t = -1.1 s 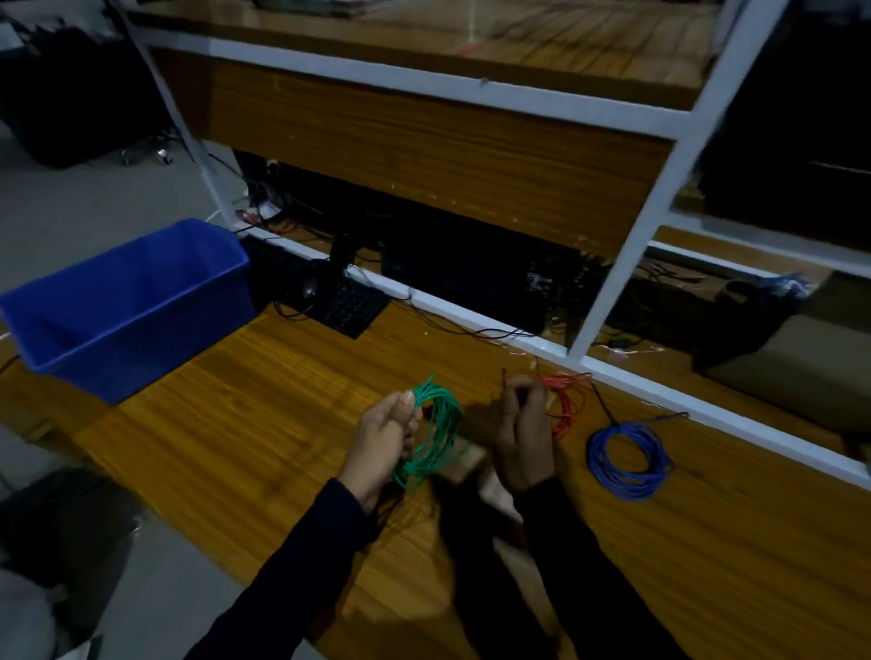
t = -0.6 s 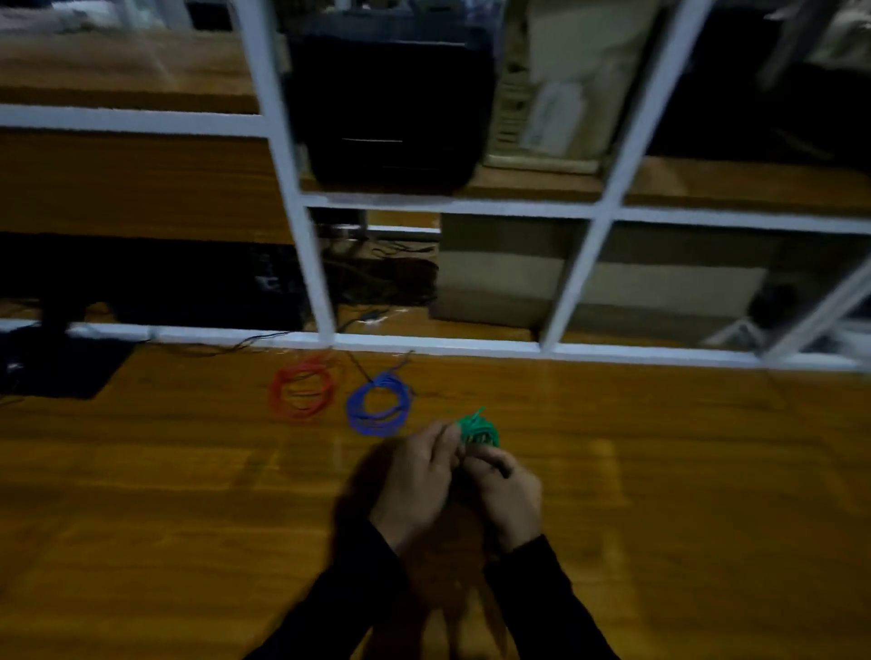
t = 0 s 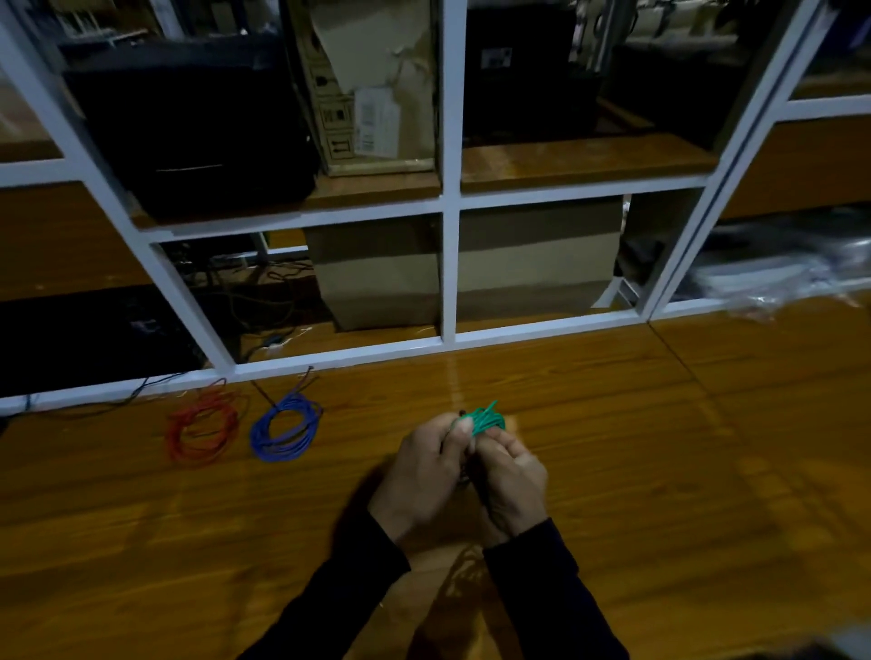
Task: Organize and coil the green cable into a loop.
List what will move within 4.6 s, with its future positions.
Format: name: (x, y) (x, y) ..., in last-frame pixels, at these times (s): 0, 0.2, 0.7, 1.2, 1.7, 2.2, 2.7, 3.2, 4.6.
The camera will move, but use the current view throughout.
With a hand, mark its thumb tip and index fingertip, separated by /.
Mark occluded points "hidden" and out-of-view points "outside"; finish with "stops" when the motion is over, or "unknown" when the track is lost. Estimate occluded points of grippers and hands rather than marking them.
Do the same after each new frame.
green cable coil: (480, 433) (475, 436) (479, 437) (473, 446) (480, 473) (472, 460) (467, 453) (460, 453) (440, 464)
left hand: (470, 417)/(467, 453) (463, 413)/(462, 444) (467, 411)/(473, 406) (464, 417)/(461, 429) (472, 418)/(468, 437) (463, 413)/(462, 426) (454, 408)/(459, 420) (449, 404)/(454, 419) (435, 423)/(437, 436)
right hand: (467, 442)/(473, 433) (467, 435)/(473, 423) (472, 434)/(475, 425) (485, 448)/(491, 438) (493, 437)/(520, 406) (475, 442)/(474, 425) (467, 438)/(468, 423) (463, 430)/(464, 415) (433, 464)/(436, 422)

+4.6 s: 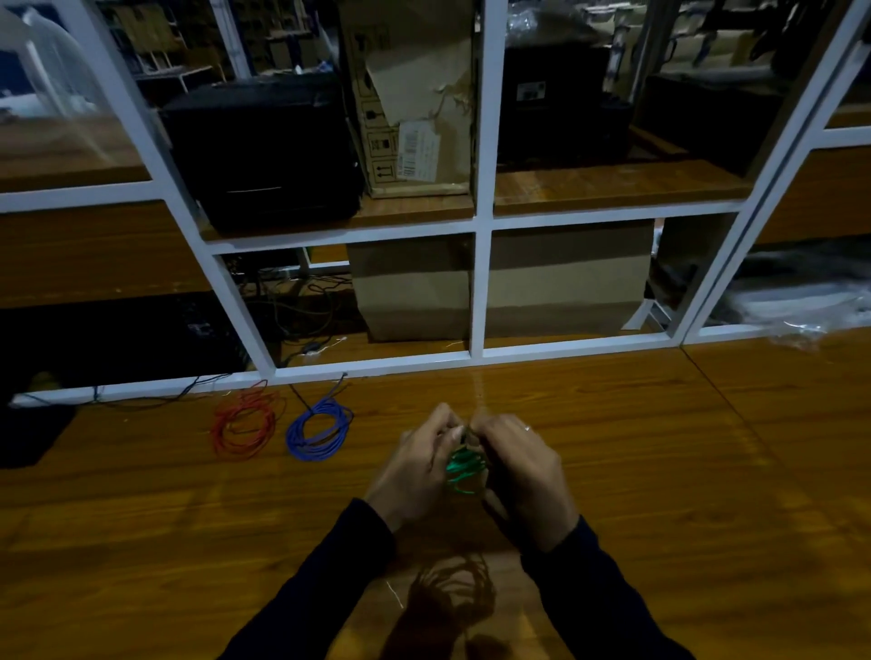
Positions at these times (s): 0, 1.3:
green cable coil: (465, 465) (384, 405)
left hand: (462, 427)/(463, 440) (365, 383)/(365, 392)
right hand: (459, 465)/(463, 425) (406, 393)/(405, 406)

